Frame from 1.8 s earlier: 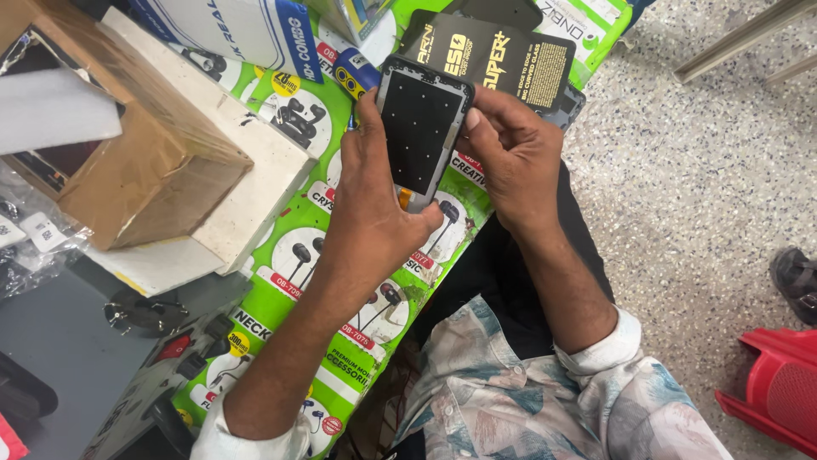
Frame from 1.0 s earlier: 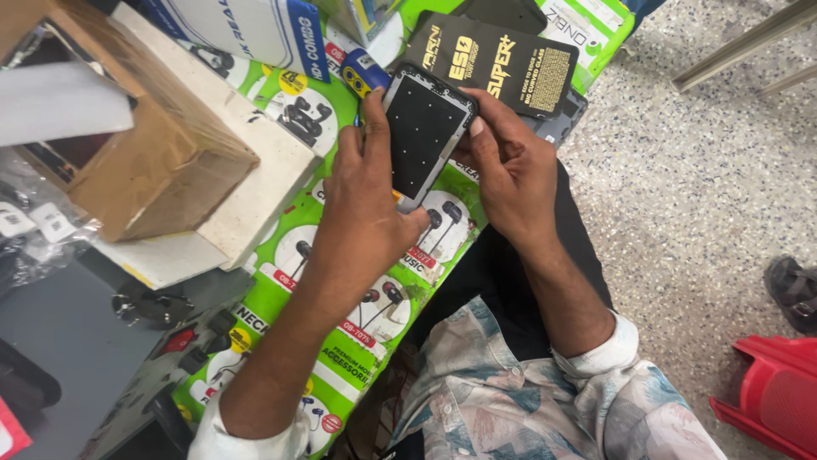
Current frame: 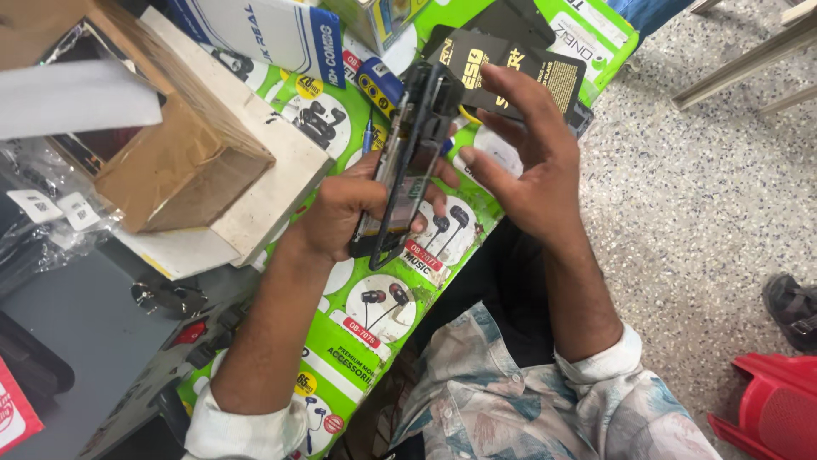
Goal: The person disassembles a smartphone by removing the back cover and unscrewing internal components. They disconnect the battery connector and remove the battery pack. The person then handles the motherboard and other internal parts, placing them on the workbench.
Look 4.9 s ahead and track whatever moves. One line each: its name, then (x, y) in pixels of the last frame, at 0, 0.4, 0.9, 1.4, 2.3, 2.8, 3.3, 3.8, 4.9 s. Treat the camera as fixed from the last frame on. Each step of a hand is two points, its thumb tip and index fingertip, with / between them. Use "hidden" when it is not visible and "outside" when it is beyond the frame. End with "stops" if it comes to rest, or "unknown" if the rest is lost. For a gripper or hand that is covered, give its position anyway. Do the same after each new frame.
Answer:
opened Oppo smartphone body: (401, 160) (415, 172) (433, 181) (433, 190) (410, 172) (374, 154) (400, 177) (398, 177) (404, 183)
black plastic phone frame: (416, 169) (436, 187) (455, 209) (474, 230) (487, 238) (748, 117) (467, 101) (462, 90) (462, 90)
left hand: (386, 208)/(442, 145) (389, 218)/(449, 178) (417, 227)/(461, 173) (428, 229)/(461, 186) (414, 173)/(417, 171) (391, 167)/(403, 134) (402, 199)/(432, 143) (323, 124)/(423, 122) (347, 127)/(424, 134)
right hand: (463, 150)/(496, 79) (444, 174)/(492, 110) (471, 173)/(494, 155) (486, 190)/(519, 179) (503, 215)/(534, 198) (710, 119)/(737, 112) (523, 157)/(493, 116) (440, 171)/(442, 146) (430, 164)/(439, 153)

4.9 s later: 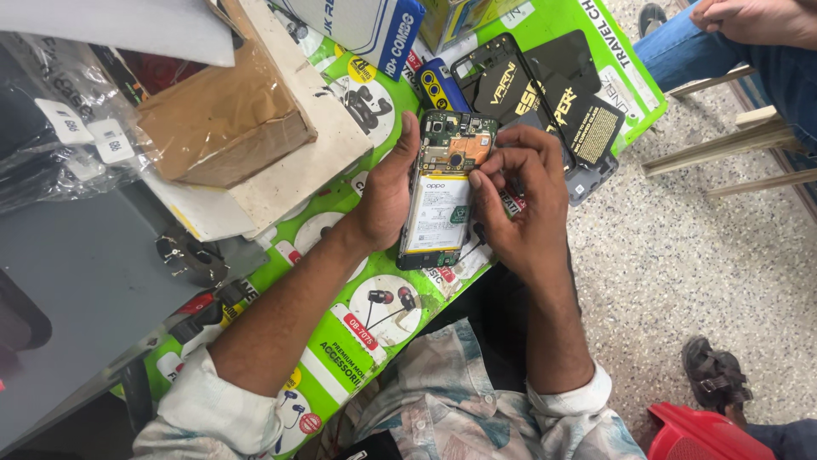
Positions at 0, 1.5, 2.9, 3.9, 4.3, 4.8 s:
opened Oppo smartphone body: (446, 189) (452, 191) (450, 193) (443, 224) (431, 241) (431, 244)
left hand: (405, 115)/(480, 143) (410, 117)/(500, 148) (415, 117)/(487, 155) (449, 145)/(492, 215) (469, 167)/(476, 244) (470, 170)/(474, 248)
right hand: (475, 176)/(489, 168) (475, 188)/(487, 171) (466, 191)/(459, 179) (526, 164)/(518, 161) (492, 189)/(496, 179) (490, 191)/(491, 179)

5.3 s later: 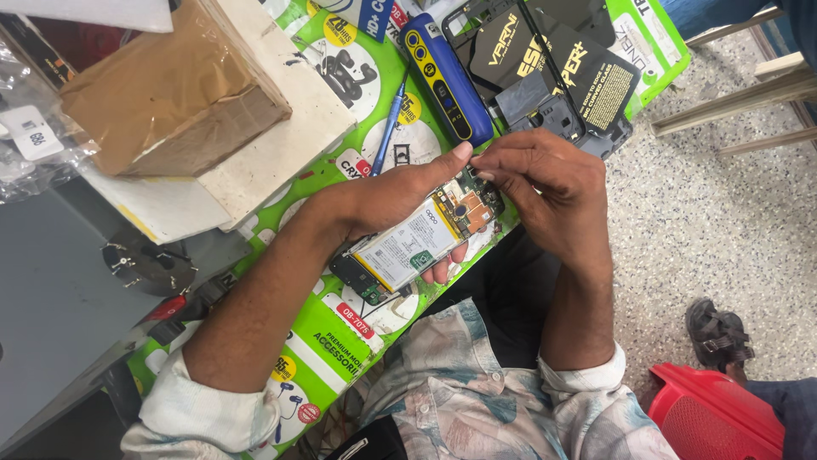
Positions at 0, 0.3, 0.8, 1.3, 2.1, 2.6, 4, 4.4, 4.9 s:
opened Oppo smartphone body: (419, 230) (420, 232) (417, 233) (419, 234) (421, 235) (428, 225) (424, 155) (424, 162) (425, 161)
left hand: (464, 146)/(469, 232) (466, 146)/(473, 232) (461, 145)/(473, 231) (466, 149)/(471, 234) (471, 152)/(474, 238) (468, 141)/(476, 232) (349, 70)/(465, 90) (343, 69)/(468, 94) (353, 73)/(471, 95)
right hand: (488, 170)/(484, 160) (484, 172)/(486, 158) (485, 172)/(482, 160) (484, 171)/(485, 164) (483, 168)/(487, 145) (522, 154)/(502, 135) (655, 138)/(538, 107) (553, 206)/(477, 138) (578, 171)/(490, 129)

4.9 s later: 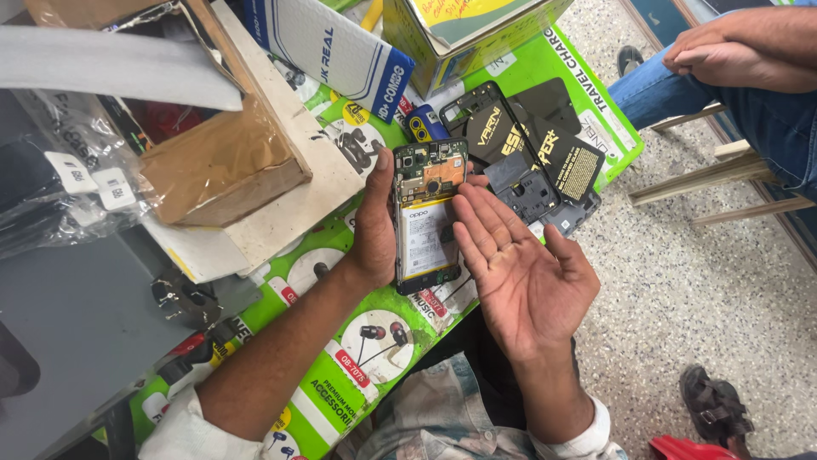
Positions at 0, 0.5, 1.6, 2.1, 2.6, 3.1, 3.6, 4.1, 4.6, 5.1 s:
opened Oppo smartphone body: (429, 216) (433, 228) (445, 236) (439, 227) (444, 229) (452, 234) (455, 241) (448, 245) (445, 247) (427, 236)
left hand: (374, 148)/(465, 165) (388, 152)/(470, 179) (419, 165)/(481, 209) (388, 153)/(470, 178) (402, 160)/(478, 188) (414, 173)/(480, 199) (425, 179)/(482, 208) (441, 229)/(461, 201) (437, 236)/(457, 203) (374, 170)/(433, 173)
right hand: (552, 224)/(481, 192) (476, 229)/(503, 176) (472, 214)/(480, 196) (490, 218)/(467, 180) (484, 212)/(472, 189) (486, 219)/(482, 204) (485, 220)/(490, 210) (485, 225)/(486, 211) (481, 228)/(482, 212) (491, 251)/(476, 201)

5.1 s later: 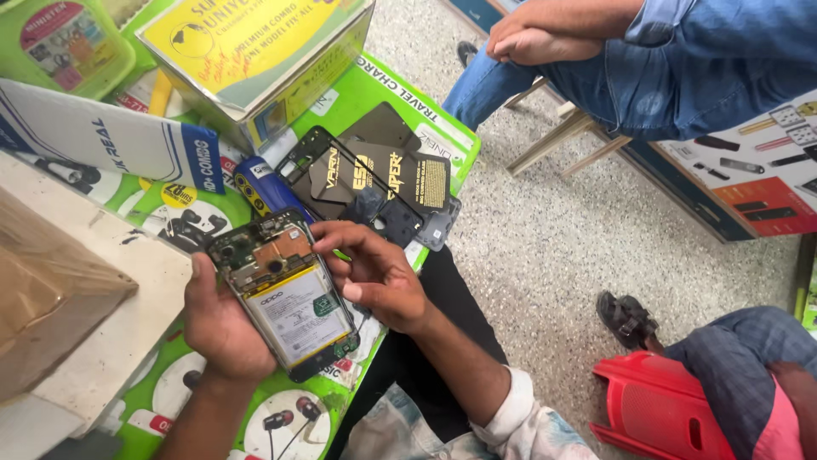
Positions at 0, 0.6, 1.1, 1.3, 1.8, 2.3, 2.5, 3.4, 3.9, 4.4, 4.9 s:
opened Oppo smartphone body: (286, 294) (290, 289) (295, 292) (294, 296) (305, 310) (302, 311) (301, 312) (311, 323) (306, 316) stops
left hand: (193, 248)/(273, 225) (221, 238)/(286, 230) (219, 245)/(288, 229) (219, 246)/(300, 233) (251, 256)/(315, 242) (247, 253)/(310, 240) (246, 261)/(311, 249) (296, 276)/(326, 242) (270, 268)/(329, 262) (292, 290)/(315, 241) (298, 290)/(322, 247)
right hand: (351, 290)/(321, 243) (357, 281)/(332, 257) (296, 309)/(289, 269) (295, 309)/(290, 284) (306, 299)/(312, 288) (303, 317)/(317, 285) (298, 319)/(304, 284) (306, 297)/(312, 281) (293, 313)/(307, 288) (326, 282)/(328, 275) (319, 278)/(317, 272)

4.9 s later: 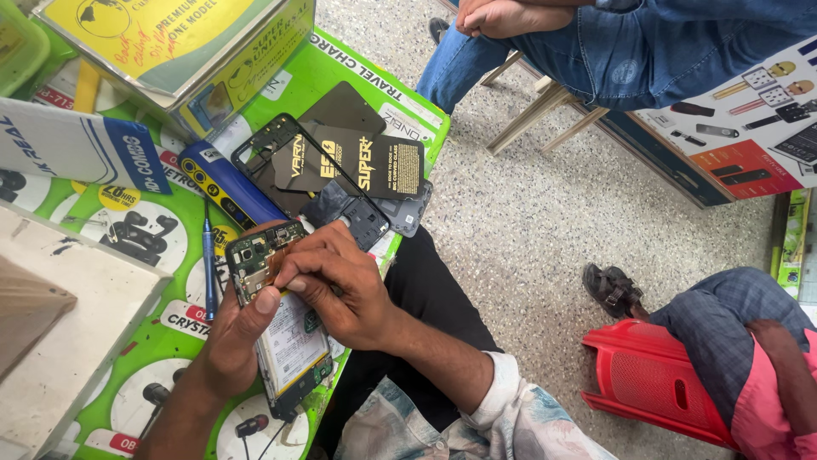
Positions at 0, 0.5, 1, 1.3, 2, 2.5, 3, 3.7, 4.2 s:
left hand: (267, 294)/(292, 246) (278, 301)/(297, 248) (263, 288)/(302, 256) (213, 261)/(303, 255) (246, 261)/(322, 267) (234, 263)/(321, 264) (237, 266)/(322, 276) (252, 270)/(323, 270) (236, 262)/(317, 264)
right hand: (286, 281)/(284, 275) (281, 290)/(278, 279) (280, 295)/(284, 270) (270, 323)/(278, 300) (271, 315)/(272, 294) (266, 313)/(274, 284) (266, 314)/(278, 282) (268, 312)/(273, 284) (272, 327)/(273, 312)

